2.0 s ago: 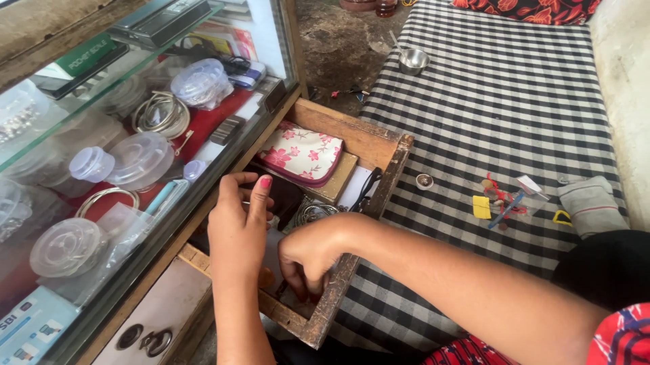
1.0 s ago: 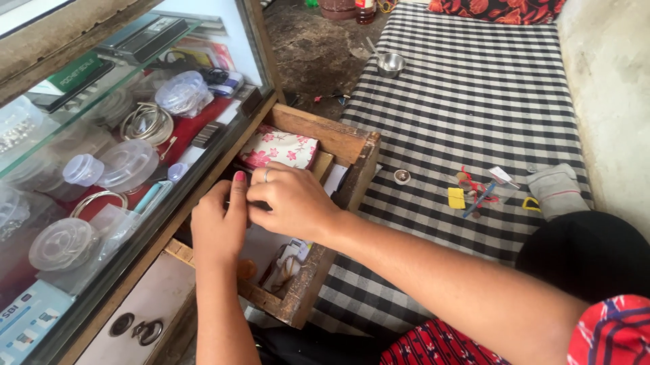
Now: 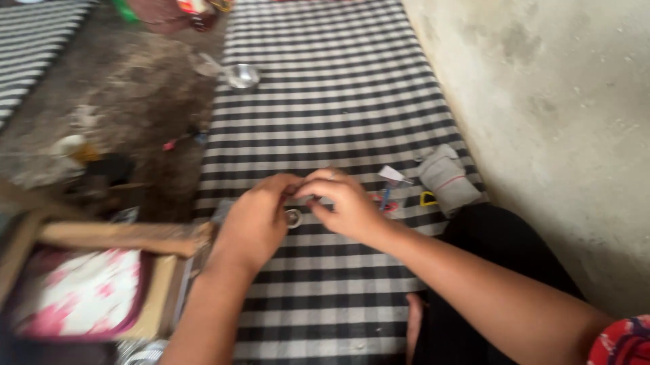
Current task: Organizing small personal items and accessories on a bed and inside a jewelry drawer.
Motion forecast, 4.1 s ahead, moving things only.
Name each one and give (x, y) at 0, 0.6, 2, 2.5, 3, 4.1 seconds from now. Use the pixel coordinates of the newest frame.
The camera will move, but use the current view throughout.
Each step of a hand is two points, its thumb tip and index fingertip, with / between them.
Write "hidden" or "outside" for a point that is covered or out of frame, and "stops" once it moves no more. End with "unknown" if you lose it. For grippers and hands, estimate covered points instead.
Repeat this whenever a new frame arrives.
blue-gray patterned paper square: (222, 212) (222, 212) (222, 212) hidden hidden (292, 194)
left hand: (278, 203)/(296, 180) (280, 209)/(296, 191) (261, 183)/(270, 169) stops
right hand: (310, 206)/(297, 198) (306, 234)/(294, 222) (256, 211)/(265, 205) (257, 201)/(267, 210) (272, 197)/(269, 191) (319, 192)/(314, 191)

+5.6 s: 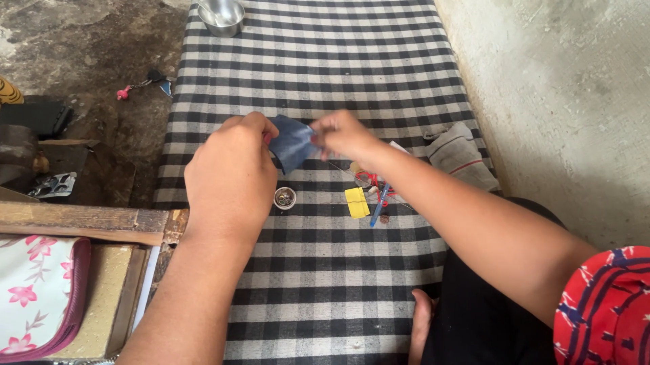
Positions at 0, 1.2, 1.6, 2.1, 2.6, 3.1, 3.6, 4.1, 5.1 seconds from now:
small round white container: (284, 198) (284, 198) (284, 198) (284, 198) (284, 198) (284, 198) (284, 198) (284, 198) (304, 190)
blue-gray patterned paper square: (290, 144) (304, 138) stops
left hand: (259, 142)/(268, 136) (268, 153)/(282, 141) (268, 156)/(280, 142) (266, 155)/(280, 142) (267, 157)/(280, 142) (270, 155)/(283, 141) (270, 158)/(280, 145) (269, 155)/(280, 140) (299, 150)/(300, 151)
right hand: (310, 138)/(305, 136) (293, 206)/(290, 208) (287, 205)/(295, 197) (295, 221)/(297, 214) (251, 200)/(252, 184) (242, 209)/(245, 177) (280, 179)/(282, 158) (287, 215)/(277, 201) (297, 174)/(298, 169)

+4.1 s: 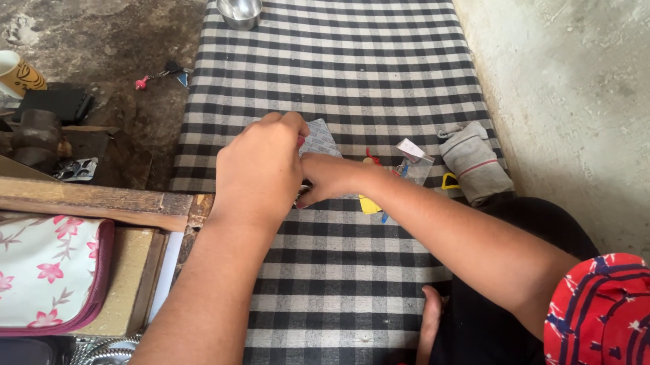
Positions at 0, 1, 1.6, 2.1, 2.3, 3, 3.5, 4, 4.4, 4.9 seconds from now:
small round white container: (302, 192) (318, 182) (295, 225) outside outside hidden hidden hidden hidden hidden
left hand: (287, 148)/(297, 134) (317, 143)/(317, 145) (245, 245)/(248, 226) outside outside outside outside outside outside outside
right hand: (300, 209)/(290, 194) (311, 169)/(312, 164) (283, 195)/(274, 195) outside outside outside outside outside outside outside

